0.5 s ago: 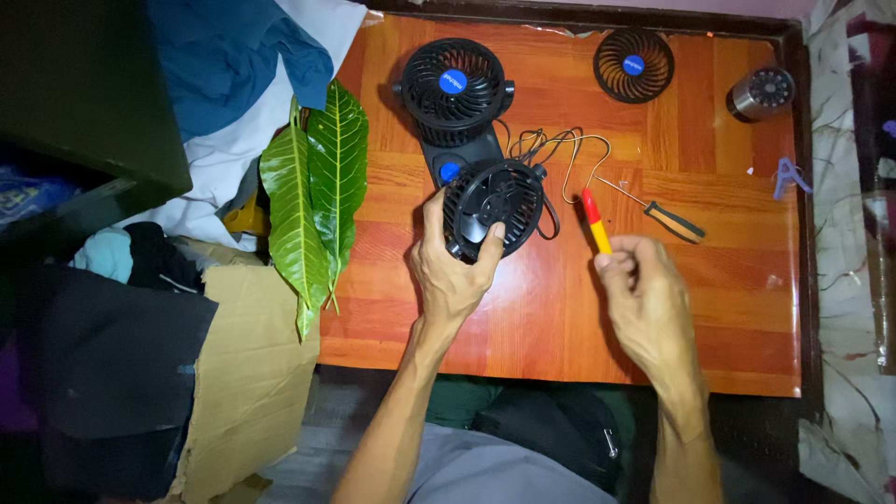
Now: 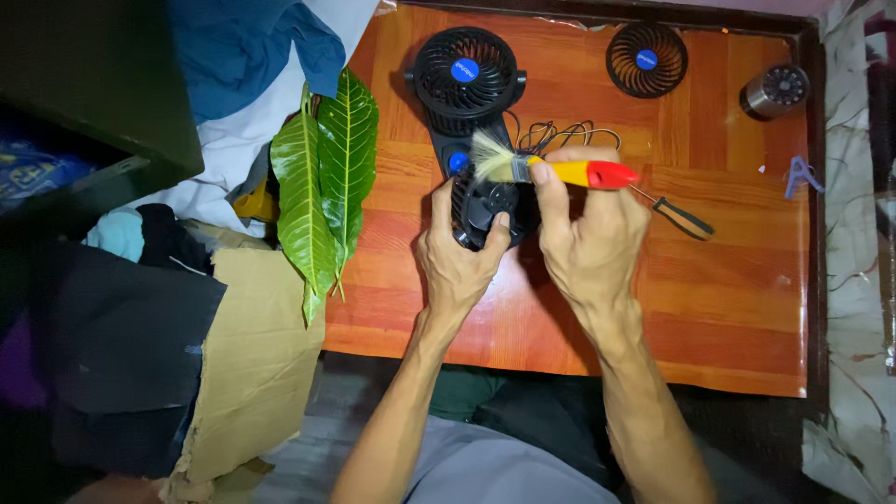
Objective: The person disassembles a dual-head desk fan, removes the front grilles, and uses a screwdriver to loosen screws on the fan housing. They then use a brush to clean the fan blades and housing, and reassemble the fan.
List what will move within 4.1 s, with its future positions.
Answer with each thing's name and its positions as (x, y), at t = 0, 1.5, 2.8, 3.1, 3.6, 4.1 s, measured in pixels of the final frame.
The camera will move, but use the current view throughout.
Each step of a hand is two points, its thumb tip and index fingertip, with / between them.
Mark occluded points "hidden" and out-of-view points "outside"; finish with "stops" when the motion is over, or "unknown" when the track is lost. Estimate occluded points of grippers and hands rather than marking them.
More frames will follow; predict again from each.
paintbrush with yellow and red handle: (556, 172) (589, 208) (558, 251) (580, 231) (582, 238) (589, 234)
left hand: (503, 218)/(460, 173) (502, 219)/(463, 177) (496, 217)/(457, 172) (498, 219)/(457, 174) (494, 226)/(463, 169) (484, 223)/(460, 179)
right hand: (549, 161)/(560, 164) (568, 205)/(578, 196) (544, 238)/(546, 241) (567, 234)/(571, 219) (580, 232)/(582, 230) (572, 233)/(583, 216)

